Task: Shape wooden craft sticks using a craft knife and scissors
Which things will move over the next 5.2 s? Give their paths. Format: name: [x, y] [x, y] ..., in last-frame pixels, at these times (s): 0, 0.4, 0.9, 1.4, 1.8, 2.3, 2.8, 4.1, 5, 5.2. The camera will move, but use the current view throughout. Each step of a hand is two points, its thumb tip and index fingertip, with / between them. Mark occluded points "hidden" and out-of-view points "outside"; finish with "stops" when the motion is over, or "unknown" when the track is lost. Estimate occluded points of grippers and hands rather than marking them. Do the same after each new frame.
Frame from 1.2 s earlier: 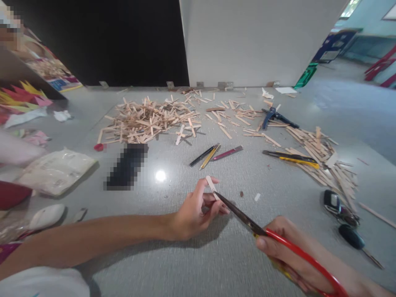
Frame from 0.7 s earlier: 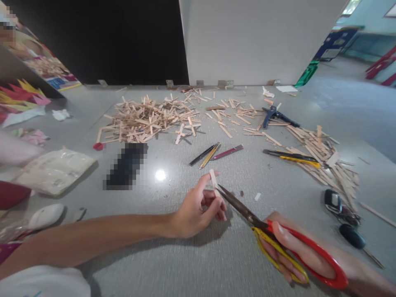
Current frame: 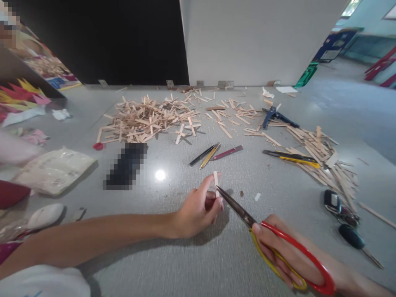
red and yellow handled scissors: [260, 229] [259, 228] [265, 225] [277, 205] [259, 225] [260, 229] [265, 225] [257, 230] stops
short wooden craft stick: [217, 184] [216, 182] [219, 182] [213, 171] [216, 176] [219, 179] stops
left hand: [227, 199]/[223, 178] [229, 196]/[222, 180] [228, 199]/[227, 179] [222, 184]/[221, 175] [224, 188]/[223, 177] [222, 197]/[226, 181] [222, 196]/[231, 184] [217, 190]/[225, 178] stops
right hand: [250, 221]/[268, 257] [245, 220]/[267, 258] [249, 220]/[281, 258] [275, 200]/[281, 236] [263, 219]/[267, 251] [253, 223]/[264, 250] [251, 218]/[280, 257] [252, 222]/[257, 254] [248, 224]/[265, 264] [247, 222]/[264, 259]

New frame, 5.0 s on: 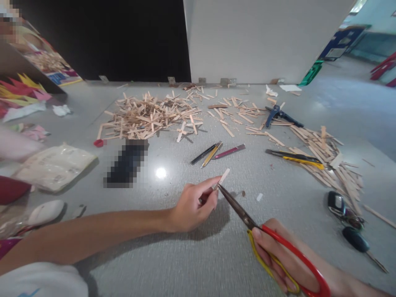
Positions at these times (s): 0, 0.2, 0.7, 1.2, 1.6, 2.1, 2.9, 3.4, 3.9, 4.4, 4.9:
red and yellow handled scissors: [260, 231] [260, 231] [254, 236] [262, 230] [277, 227] [279, 227] [274, 222] [269, 221] [264, 228] stops
short wooden craft stick: [223, 179] [223, 179] [222, 177] [221, 180] [228, 187] [231, 193] [228, 184] [214, 170] [217, 175] stops
left hand: [218, 193]/[228, 180] [219, 191]/[228, 180] [221, 191]/[228, 178] [228, 194]/[231, 184] [231, 205]/[235, 198] [224, 202]/[242, 203] [219, 197]/[241, 195] [224, 179]/[219, 182] [224, 188]/[225, 181] stops
right hand: [250, 226]/[266, 265] [249, 223]/[266, 260] [248, 226]/[259, 261] [246, 225]/[268, 252] [262, 224]/[303, 262] [268, 222]/[304, 254] [271, 208]/[296, 245] [287, 211]/[278, 252] [274, 225]/[270, 262] [274, 231]/[277, 268] [276, 227]/[275, 265]

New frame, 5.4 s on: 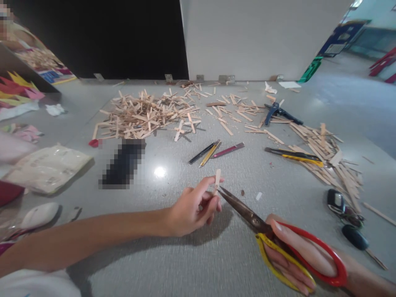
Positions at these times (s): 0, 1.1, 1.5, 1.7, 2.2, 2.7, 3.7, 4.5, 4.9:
red and yellow handled scissors: [267, 232] [258, 235] [260, 235] [266, 228] [264, 235] [258, 234] [284, 223] [263, 228] [261, 229]
left hand: [222, 197]/[227, 183] [229, 197]/[221, 190] [229, 198]/[221, 190] [227, 197]/[222, 190] [228, 196]/[225, 185] [229, 197]/[221, 189] [222, 202]/[227, 189] [225, 194]/[221, 177] [227, 193]/[221, 182]
right hand: [268, 215]/[281, 262] [253, 230]/[265, 261] [251, 230]/[271, 265] [257, 217]/[280, 263] [264, 229]/[269, 258] [250, 229]/[261, 258] [270, 221]/[301, 256] [264, 225]/[273, 256] [258, 229]/[269, 254]

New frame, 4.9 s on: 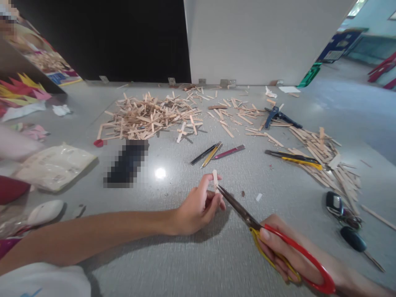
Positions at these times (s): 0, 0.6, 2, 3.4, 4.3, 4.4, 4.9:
red and yellow handled scissors: [261, 229] [258, 231] [274, 224] [273, 225] [261, 227] stops
right hand: [258, 228]/[268, 254] [252, 228]/[262, 254] [264, 207]/[294, 257] [263, 207]/[295, 252] [257, 227]/[267, 251] [256, 224]/[265, 245] [254, 224]/[268, 251]

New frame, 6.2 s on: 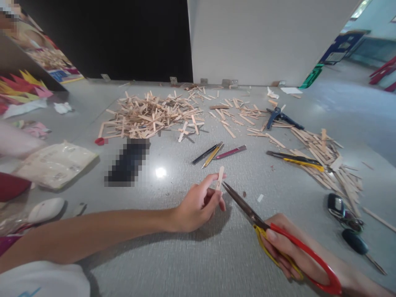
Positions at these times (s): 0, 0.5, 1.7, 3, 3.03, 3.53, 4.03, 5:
red and yellow handled scissors: [265, 228] [263, 230] [265, 227] [269, 225] [269, 225] [271, 218] [270, 218] hidden
short wooden craft stick: [220, 179] [221, 180] [224, 181] [224, 180] [225, 180] [227, 181] [227, 181] [224, 171]
left hand: [228, 191]/[227, 181] [226, 194]/[229, 181] [226, 196]/[230, 186] [228, 192]/[229, 188] [228, 192]/[229, 189] [231, 196]/[231, 186] [231, 196]/[231, 183] [223, 180]/[229, 184]
right hand: [262, 227]/[273, 254] [258, 228]/[268, 253] [254, 221]/[280, 262] [280, 215]/[282, 257] [280, 215]/[282, 258] [282, 202]/[287, 246] [277, 204]/[292, 245] unknown

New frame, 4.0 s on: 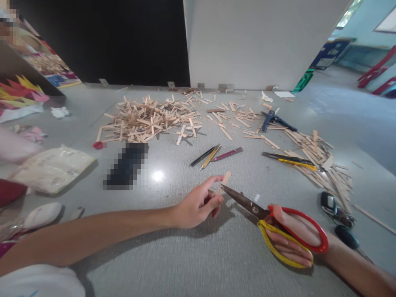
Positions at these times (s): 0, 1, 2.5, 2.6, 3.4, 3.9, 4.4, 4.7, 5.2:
red and yellow handled scissors: [267, 217] hidden [266, 225] [266, 225] [265, 224] [271, 217] [266, 213] [270, 201] [270, 209]
short wooden craft stick: [225, 181] [221, 173] [226, 178] [226, 179] [225, 180] [224, 177] [222, 176] [219, 174] [217, 172]
left hand: [229, 196]/[229, 184] [221, 181]/[226, 185] [219, 188]/[221, 202] [219, 189]/[221, 204] [223, 188]/[221, 203] [223, 184]/[222, 200] [218, 182]/[223, 193] [216, 184]/[221, 191] [216, 181]/[222, 181]

